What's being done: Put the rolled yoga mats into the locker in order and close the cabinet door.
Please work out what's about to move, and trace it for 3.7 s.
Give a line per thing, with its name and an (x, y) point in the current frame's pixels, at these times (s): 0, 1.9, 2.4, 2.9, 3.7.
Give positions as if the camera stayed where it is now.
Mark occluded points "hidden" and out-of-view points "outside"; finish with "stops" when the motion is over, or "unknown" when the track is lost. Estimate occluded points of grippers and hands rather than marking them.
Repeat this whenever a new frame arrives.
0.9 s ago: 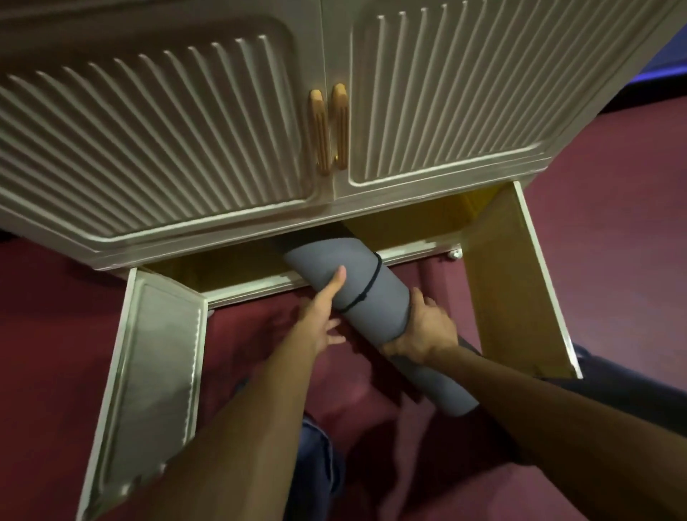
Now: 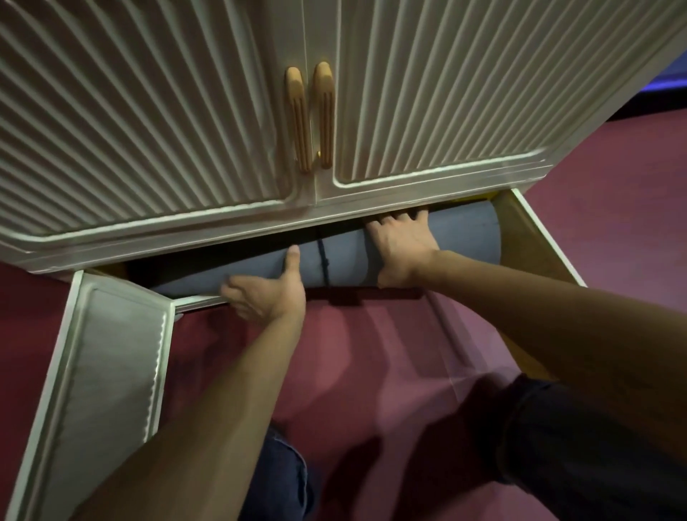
rolled gray yoga mat: (327, 259) hidden (322, 230) (322, 230) hidden
white ribbed cabinet door: (97, 392) (97, 392) (97, 392) (102, 397) (215, 295)
white ribbed cabinet door: (534, 263) (534, 263) (534, 263) outside (451, 260)

